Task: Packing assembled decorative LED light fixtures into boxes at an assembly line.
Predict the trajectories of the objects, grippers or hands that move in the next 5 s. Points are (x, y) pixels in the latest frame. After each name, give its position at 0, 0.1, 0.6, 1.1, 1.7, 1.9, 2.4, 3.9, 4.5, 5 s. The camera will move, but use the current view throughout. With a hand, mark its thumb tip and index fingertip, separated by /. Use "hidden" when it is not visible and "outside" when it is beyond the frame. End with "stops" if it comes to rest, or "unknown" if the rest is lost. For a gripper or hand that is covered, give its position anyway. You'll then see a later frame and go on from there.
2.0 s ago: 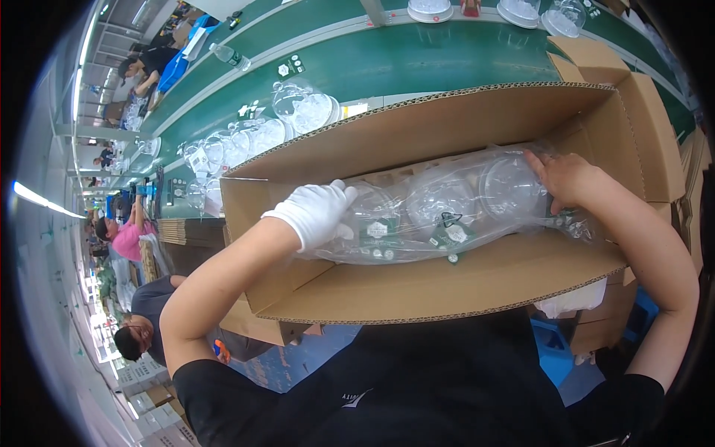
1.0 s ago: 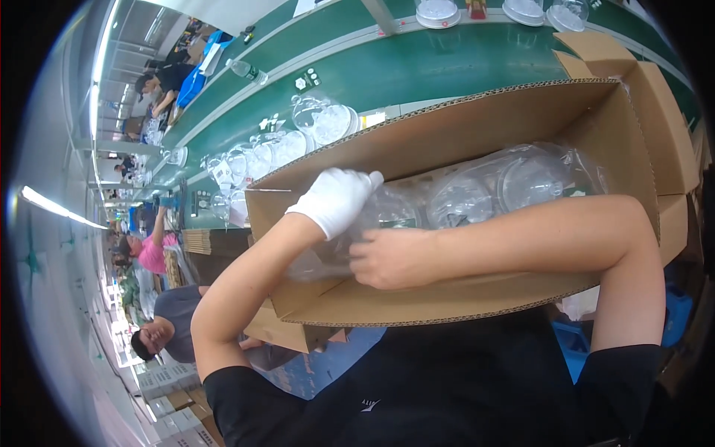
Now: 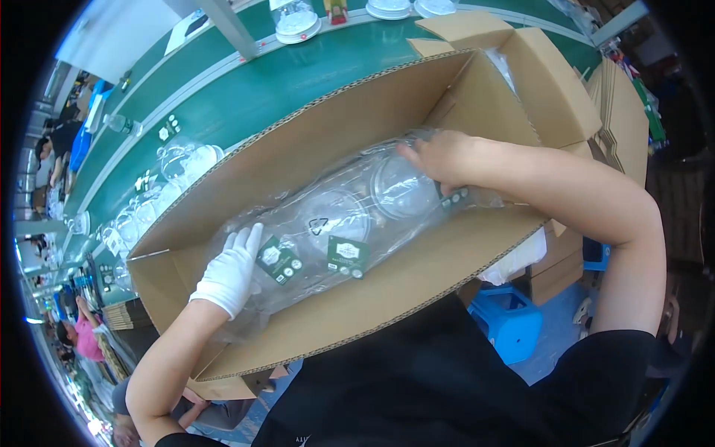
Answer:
printed cardboard carton: (335, 218) (335, 218) (335, 218) (335, 218) (335, 218) (335, 218) (335, 218) hidden hidden (562, 361)
clear plastic bag of dome lamps: (335, 229) (338, 224) (341, 214) (334, 231) (339, 230) (338, 228) (310, 236) hidden hidden hidden
left hand: (249, 282)/(253, 225) (244, 285)/(246, 227) (233, 305)/(209, 241) (224, 279)/(218, 257) (235, 292)/(224, 233) (268, 287)/(262, 228) (229, 328)/(221, 262) (309, 265)/(284, 222) (337, 197)/(340, 189) (162, 143)/(150, 137)
right hand: (453, 190)/(402, 150) (451, 185)/(401, 150) (458, 199)/(399, 144) (468, 185)/(416, 134) (446, 148)/(403, 121) (439, 146)/(405, 129) (436, 235)/(389, 190) unknown

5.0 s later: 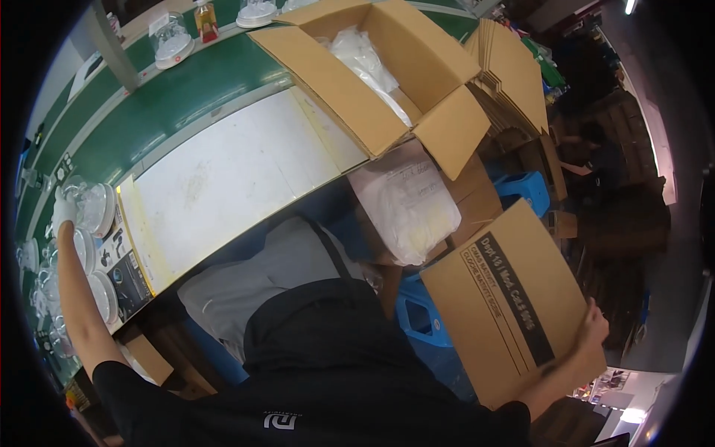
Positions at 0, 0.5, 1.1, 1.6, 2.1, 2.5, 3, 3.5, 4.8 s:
printed cardboard carton: (514, 307) (498, 242) (485, 245) (455, 249) stops
clear dome LED lamp: (87, 207) (84, 210) (75, 203) (89, 212) (93, 213) (95, 221) stops
left hand: (63, 189)/(54, 185) (66, 194)/(56, 179) (70, 187)/(57, 177) (73, 196)/(59, 191) (67, 190)/(66, 183) (70, 210)/(62, 204) (175, 256)/(160, 247) (183, 252)/(165, 245) (156, 258)/(174, 207)
right hand: (590, 300)/(589, 306) (554, 258)/(554, 266) (507, 292)/(507, 291) (501, 291)/(501, 297) unknown

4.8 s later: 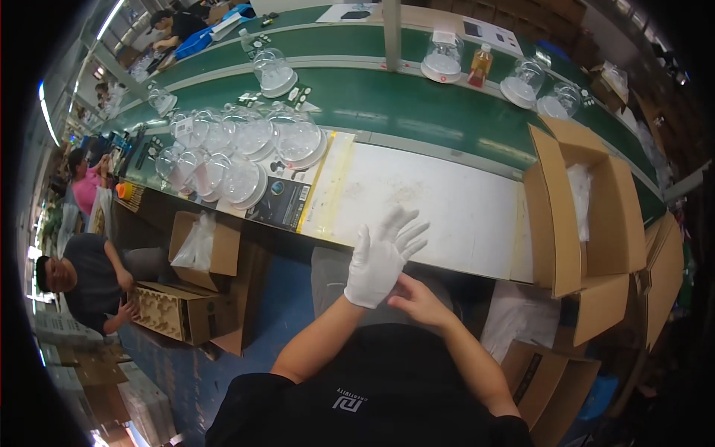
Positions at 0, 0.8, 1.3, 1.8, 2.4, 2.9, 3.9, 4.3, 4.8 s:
clear dome LED lamp: (274, 74) (274, 74) (274, 74) (274, 74) (274, 74) (274, 74) (274, 74) (274, 74) (424, 77)
left hand: (361, 226)/(400, 205) (366, 222)/(430, 206) (355, 226)/(432, 207) (372, 239)/(449, 229) (353, 241)/(431, 214) (424, 344)/(449, 246) (354, 239)/(415, 203) (357, 209)/(417, 192) (421, 81)/(424, 63)
right hand: (387, 300)/(382, 279) (388, 316)/(386, 308) (377, 324)/(372, 315) (398, 303)/(393, 277) (404, 301)/(402, 289) (408, 300)/(407, 306) (390, 313)/(395, 308) (385, 294)/(382, 284) (384, 297)/(379, 293)

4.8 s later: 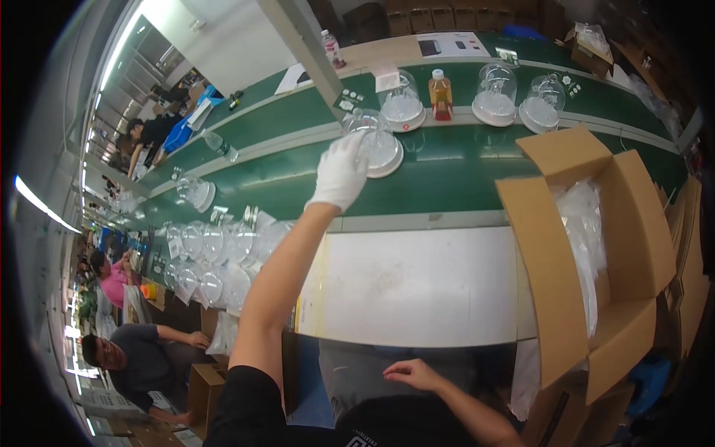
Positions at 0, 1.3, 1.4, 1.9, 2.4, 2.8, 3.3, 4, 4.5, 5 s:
clear dome LED lamp: (372, 145) (363, 343) (362, 344) (373, 319) (378, 305) (377, 301) (376, 305) (373, 303) (377, 305) (380, 313)
left hand: (365, 157)/(362, 133) (369, 287)/(353, 292) (366, 288)/(349, 293) (378, 283)/(360, 283) (385, 265)/(400, 271) (367, 315)/(354, 289) (380, 303)/(357, 274) (404, 300)/(405, 277) (394, 348)/(402, 337) (382, 290)/(391, 269)
right hand: (388, 376)/(384, 373) (387, 344)/(427, 299) (387, 347)/(423, 299) (393, 327)/(423, 276) (393, 331)/(420, 279) stops

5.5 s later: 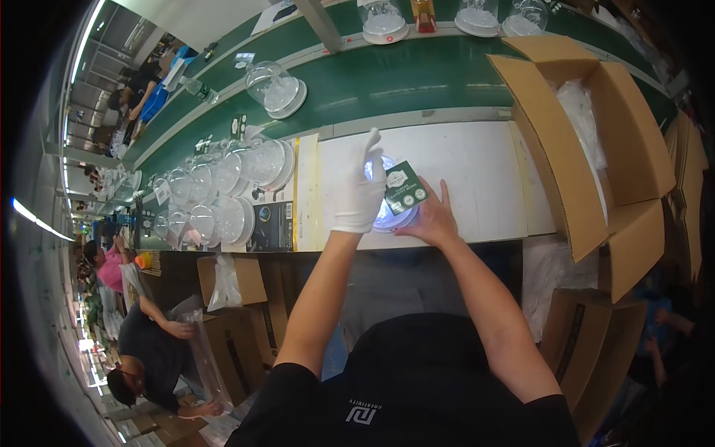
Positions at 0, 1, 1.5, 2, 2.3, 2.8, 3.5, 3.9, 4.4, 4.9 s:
clear dome LED lamp: (385, 196) (292, 291) (288, 260) (265, 227) (264, 219) (260, 218) (243, 220) stops
clear dome LED lamp: (276, 91) (276, 91) (276, 91) (276, 91) (276, 91) (276, 91) (391, 40) (418, 45) (419, 173) (387, 206)
left hand: (376, 158)/(375, 136) (251, 287)/(260, 267) (239, 275)/(235, 262) (246, 196)/(243, 202) (241, 191)/(238, 197) (231, 198)/(227, 198) (390, 26)/(396, 9) (406, 39)/(406, 34) (383, 141)/(377, 144) (377, 179)/(369, 181)
right hand: (397, 237)/(414, 176) (319, 346)/(281, 336) (338, 311)/(335, 262) (373, 261)/(370, 234) (377, 255)/(373, 237) (421, 214)/(419, 204) (442, 205)/(444, 189) (441, 207)/(447, 190) (424, 237)/(466, 188) (390, 241)/(425, 189)

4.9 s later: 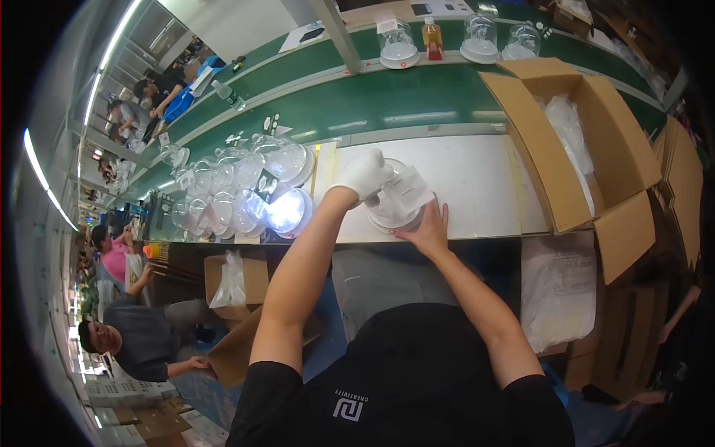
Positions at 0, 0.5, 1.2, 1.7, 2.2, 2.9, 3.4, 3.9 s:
clear dome LED lamp: (394, 198) (391, 199) (405, 190) (413, 197) (378, 192) (423, 121) outside outside
printed cardboard carton: (237, 352) (237, 352) (237, 352) (250, 342) (265, 335) (253, 292) (337, 88) (366, 107)
left hand: (387, 170)/(380, 174) (382, 157)/(386, 158) (389, 180)/(375, 163) (298, 332)/(279, 333) (262, 348)/(263, 355) (191, 355)/(192, 360) (505, 121)/(479, 174) (516, 184)/(449, 177)
right hand: (395, 237)/(428, 191) (396, 237)/(429, 190) (404, 234)/(421, 197) (423, 236)/(428, 219) (384, 180)/(385, 162) (422, 82)/(422, 67) outside unknown

